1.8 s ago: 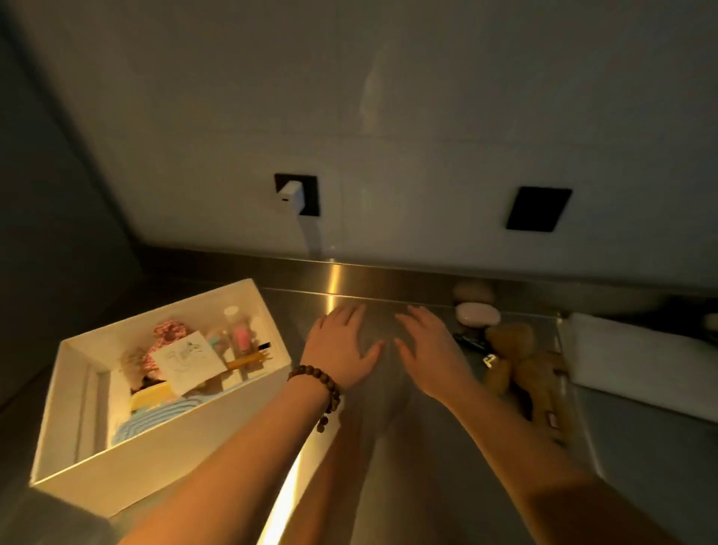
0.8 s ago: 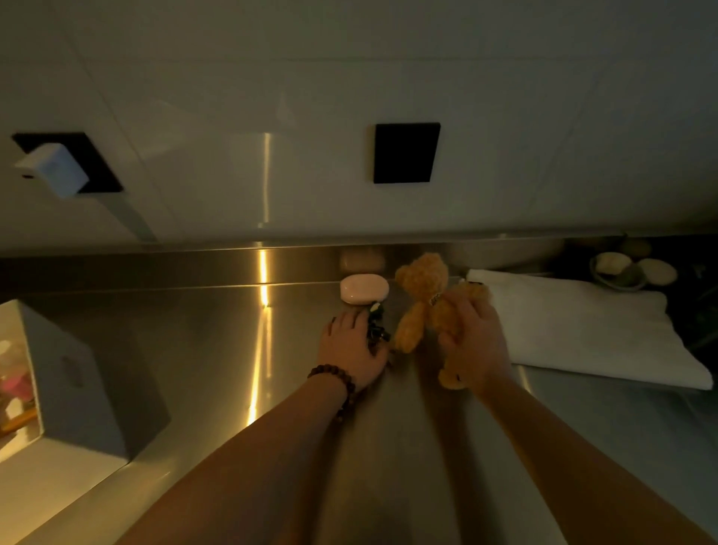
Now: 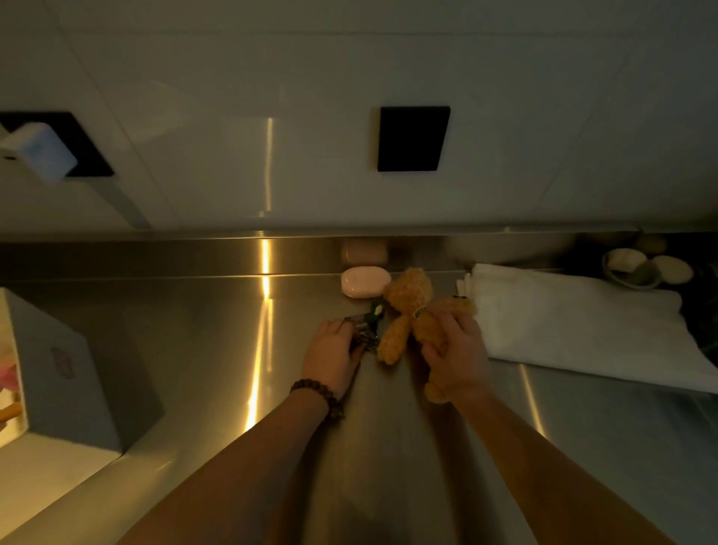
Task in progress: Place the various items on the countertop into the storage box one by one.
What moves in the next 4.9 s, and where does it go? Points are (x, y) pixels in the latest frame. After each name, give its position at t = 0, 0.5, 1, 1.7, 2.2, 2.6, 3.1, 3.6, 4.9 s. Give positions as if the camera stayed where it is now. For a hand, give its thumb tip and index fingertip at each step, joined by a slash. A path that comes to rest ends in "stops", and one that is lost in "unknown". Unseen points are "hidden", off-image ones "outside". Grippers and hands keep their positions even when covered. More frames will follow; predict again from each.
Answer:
brown teddy bear: (422, 321) (372, 302) (80, 254) outside outside stops
keychain with dark green strap: (367, 328) (310, 346) outside outside outside outside outside outside outside
left hand: (361, 339)/(358, 328) (293, 331)/(298, 327) outside outside outside outside outside outside (355, 303)/(342, 269)
right hand: (424, 340)/(430, 302) (377, 329)/(377, 286) (44, 299)/(15, 236) outside outside outside outside outside (363, 299)/(369, 273)

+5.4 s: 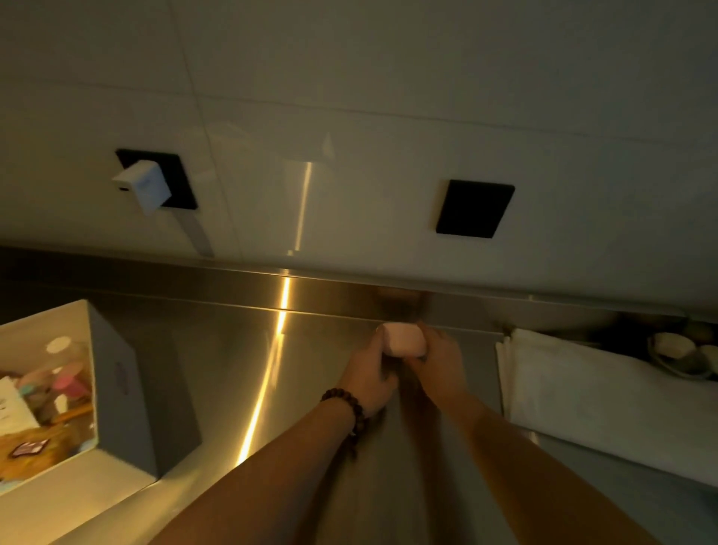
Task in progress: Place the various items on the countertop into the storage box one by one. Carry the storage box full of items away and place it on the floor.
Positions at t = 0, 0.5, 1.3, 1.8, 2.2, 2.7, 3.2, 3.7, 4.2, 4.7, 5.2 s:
white storage box: (62, 421) (62, 421) (62, 421) (62, 421) (62, 421) (34, 435) outside outside hidden outside outside
pink oval case: (404, 339) (164, 327) outside outside outside stops
left hand: (395, 367)/(390, 321) (190, 344)/(150, 280) outside outside outside outside outside unknown
right hand: (409, 356)/(418, 324) (193, 354)/(209, 287) outside outside outside outside/(15, 338) outside outside unknown

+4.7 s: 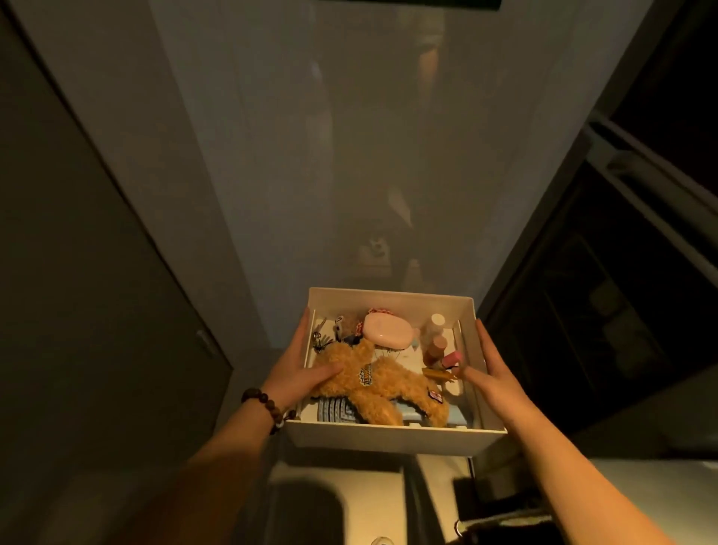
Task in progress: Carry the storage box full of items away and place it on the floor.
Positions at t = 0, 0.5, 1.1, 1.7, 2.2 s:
white storage box: (392, 371) (378, 359) (366, 388) (364, 379) (364, 367)
left hand: (344, 364)/(312, 304) (347, 356)/(325, 326) (347, 392)/(331, 365) (350, 399)/(339, 366) (350, 387)/(332, 353)
right hand: (446, 362)/(473, 316) (411, 352)/(425, 325) (388, 382)/(399, 364) (377, 393)/(386, 366) (374, 387)/(391, 361)

